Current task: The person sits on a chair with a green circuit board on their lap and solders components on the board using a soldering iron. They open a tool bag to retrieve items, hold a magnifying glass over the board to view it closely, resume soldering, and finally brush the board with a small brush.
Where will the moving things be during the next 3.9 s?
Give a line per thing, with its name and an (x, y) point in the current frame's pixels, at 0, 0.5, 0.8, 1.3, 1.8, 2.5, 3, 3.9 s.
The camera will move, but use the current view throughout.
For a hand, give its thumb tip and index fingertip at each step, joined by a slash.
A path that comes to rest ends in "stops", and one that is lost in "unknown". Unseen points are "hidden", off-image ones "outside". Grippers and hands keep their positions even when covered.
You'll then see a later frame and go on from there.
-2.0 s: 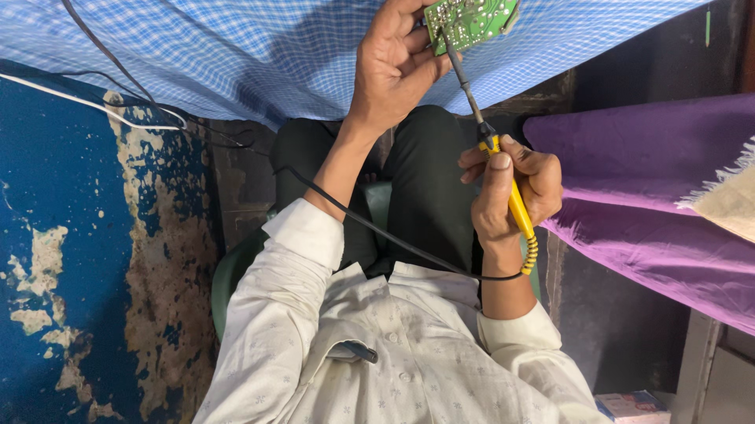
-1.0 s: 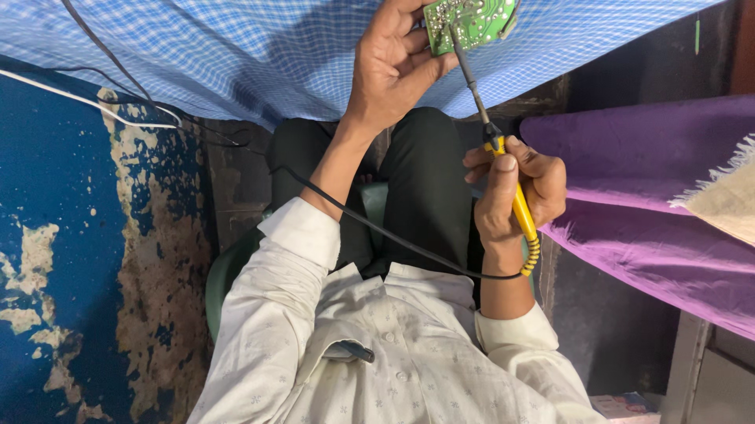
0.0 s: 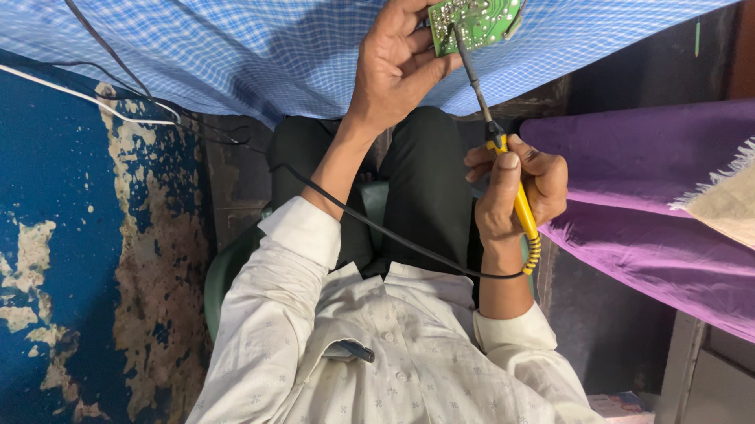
yellow-handled soldering iron: (499, 143) (503, 145) (518, 158) (497, 146) (492, 141) (513, 166) (489, 152) (526, 158)
right hand: (514, 152)/(513, 153) (518, 155)/(516, 157) (536, 169)/(534, 169) (514, 155)/(512, 154) (505, 149)/(504, 148) (523, 178)/(525, 174) (498, 161)/(502, 156) (546, 171)/(542, 171)

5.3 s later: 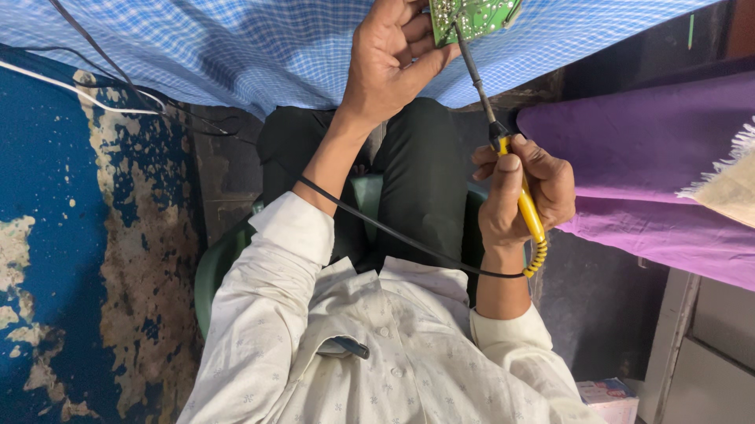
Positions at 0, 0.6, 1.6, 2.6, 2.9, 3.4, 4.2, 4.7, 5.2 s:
yellow-handled soldering iron: (503, 143) (506, 145) (511, 129) (526, 137) (516, 129) (516, 129) (516, 121) stops
right hand: (514, 153)/(519, 152) (524, 153)/(519, 153) (537, 133)/(526, 138) (551, 139)/(540, 144) (542, 133)/(533, 135) (542, 131)/(531, 138) (545, 124)/(534, 129) stops

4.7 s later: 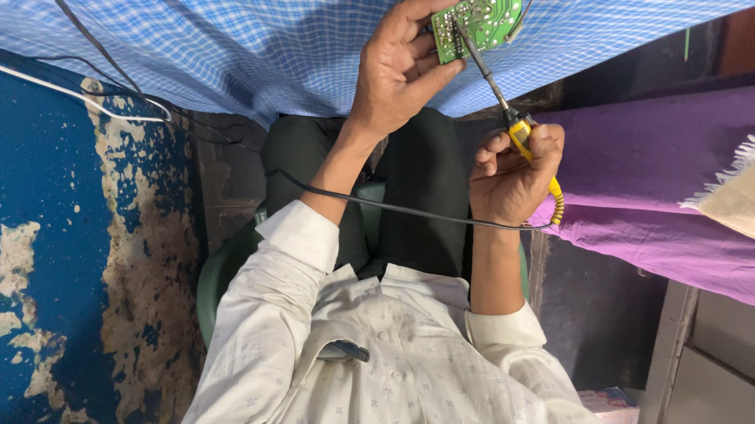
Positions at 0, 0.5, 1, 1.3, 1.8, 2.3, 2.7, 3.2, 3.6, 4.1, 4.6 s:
yellow-handled soldering iron: (518, 128) (518, 128) (525, 132) (523, 130) (522, 127) (522, 127) (527, 132) (527, 129) (525, 127) (525, 127) (550, 151)
right hand: (549, 131)/(534, 136) (548, 131)/(536, 134) (551, 133)/(540, 138) (551, 130)/(539, 138) (549, 129)/(537, 134) (551, 129)/(539, 134) (557, 133)/(543, 143) (555, 131)/(543, 136) (553, 128)/(540, 136) (552, 127)/(539, 135) (582, 160)/(561, 157)

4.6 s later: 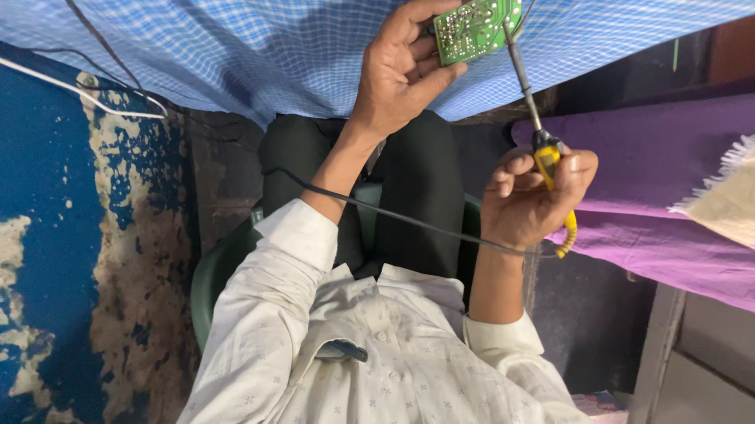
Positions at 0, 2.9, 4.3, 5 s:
green circuit board: (478, 27) (512, 76) (448, 36) (458, 32)
left hand: (457, 73)/(446, 20) (225, 53)/(222, 35) (439, 77)/(413, 18) (431, 82)/(412, 17)
right hand: (576, 164)/(557, 161) (513, 110)/(531, 100) outside (413, 140)/(459, 109)

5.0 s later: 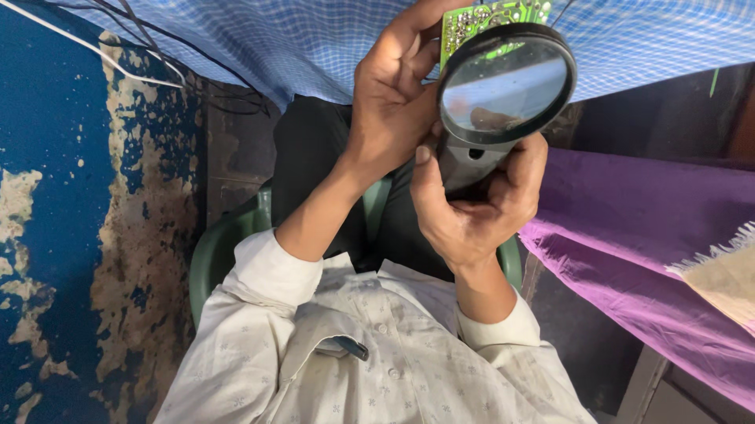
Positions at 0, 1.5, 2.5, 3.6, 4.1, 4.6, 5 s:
green circuit board: (493, 31) (503, 33) (503, 34) (517, 17) (565, 2) (550, 17) (525, 19)
left hand: (455, 85)/(444, 9) (469, 91)/(461, 25) (474, 90)/(466, 22) (493, 61)/outside (529, 48)/outside (522, 64)/outside (493, 65)/outside
right hand: (426, 150)/(484, 122) (423, 169)/(491, 135) (425, 174)/(499, 138) outside (384, 19)/outside unknown

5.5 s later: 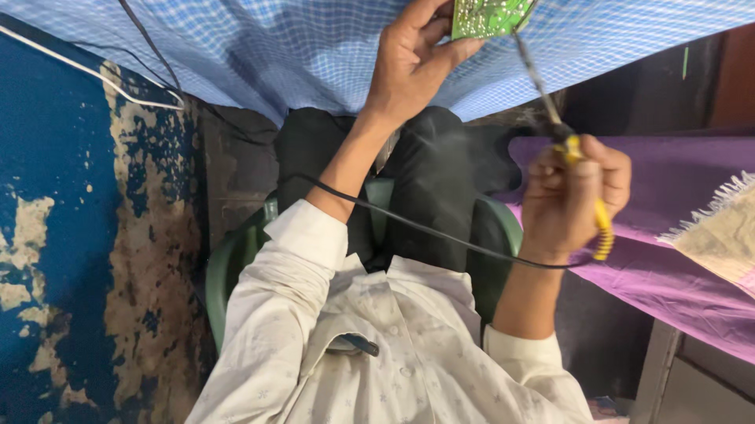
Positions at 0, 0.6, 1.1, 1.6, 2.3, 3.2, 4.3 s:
yellow-handled soldering iron: (569, 146) (516, 123) (515, 122) (518, 125) (531, 124) (510, 123) (526, 128)
right hand: (598, 163)/(589, 147) (531, 133)/(532, 122) (540, 131)/(531, 122) (548, 130)/(534, 124) (565, 129)/(539, 123) (538, 131)/(526, 125) (542, 141)/(539, 131)

